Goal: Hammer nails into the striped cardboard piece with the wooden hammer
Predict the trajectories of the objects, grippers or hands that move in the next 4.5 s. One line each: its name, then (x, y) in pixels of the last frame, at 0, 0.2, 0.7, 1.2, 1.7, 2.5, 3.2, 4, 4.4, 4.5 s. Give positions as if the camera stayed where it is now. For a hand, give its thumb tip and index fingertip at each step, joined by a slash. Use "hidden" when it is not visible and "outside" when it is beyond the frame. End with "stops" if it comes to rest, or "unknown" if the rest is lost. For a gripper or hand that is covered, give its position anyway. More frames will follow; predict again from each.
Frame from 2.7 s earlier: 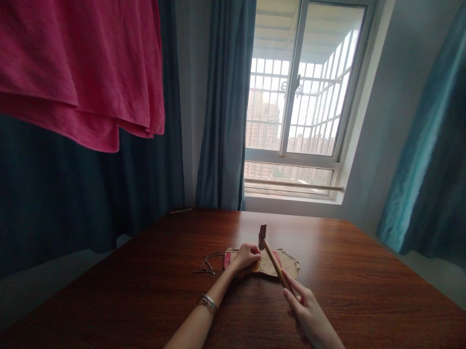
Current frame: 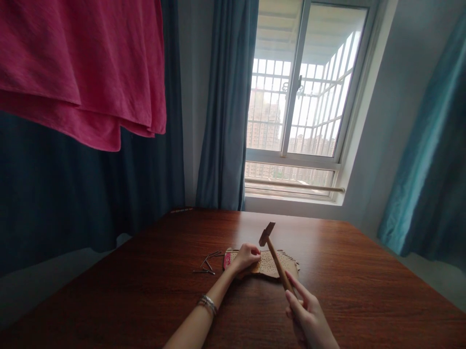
wooden-handled hammer: (277, 264) (288, 263) (310, 272) (309, 273) (312, 274) (312, 276) stops
left hand: (260, 256)/(261, 256) (260, 256)/(262, 255) (258, 246)/(257, 242) (259, 272)/(258, 242) (258, 280)/(259, 241) (259, 279)/(260, 241) (259, 278)/(260, 242) (260, 278)/(262, 245) (256, 266)/(257, 243) (244, 249)/(245, 240)
right hand: (288, 289)/(288, 274) (292, 286)/(296, 268) (308, 281)/(313, 268) (310, 283)/(312, 269) (316, 288)/(316, 278) (317, 292)/(322, 276) (276, 262)/(272, 258) stops

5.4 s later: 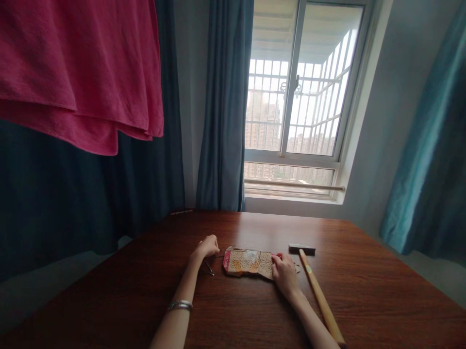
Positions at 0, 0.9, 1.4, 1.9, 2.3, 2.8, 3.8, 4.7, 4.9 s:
metal nail: (218, 254) (266, 255) (267, 255) (267, 246) (264, 251) (263, 251) (262, 254) stops
left hand: (216, 252)/(218, 253) (266, 252)/(267, 253) (265, 250)/(265, 251) (253, 249)/(259, 246) (259, 250)/(257, 255) (259, 250)/(258, 253) (255, 252)/(261, 248) (264, 254)/(263, 253) (264, 253)/(264, 253)
right hand: (276, 264)/(271, 259) (271, 255)/(267, 254) (269, 256)/(267, 254) (267, 244)/(266, 244) (266, 249)/(264, 249) (265, 250)/(262, 250) (266, 253)/(261, 253) stops

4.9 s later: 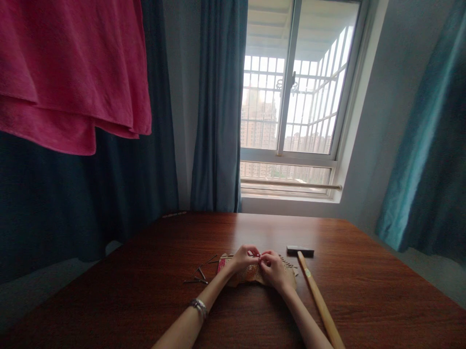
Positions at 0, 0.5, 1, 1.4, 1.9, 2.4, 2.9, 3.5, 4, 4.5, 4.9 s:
wooden-handled hammer: (310, 283) (310, 283) (310, 283) (310, 283) (313, 281) (314, 276) (287, 268) (282, 272) stops
right hand: (263, 260)/(258, 261) (270, 260)/(264, 257) (282, 254)/(277, 247) (318, 296)/(322, 293) (315, 300)/(321, 306) (320, 289)/(316, 284) (303, 297)/(299, 276) (293, 299)/(289, 277) stops

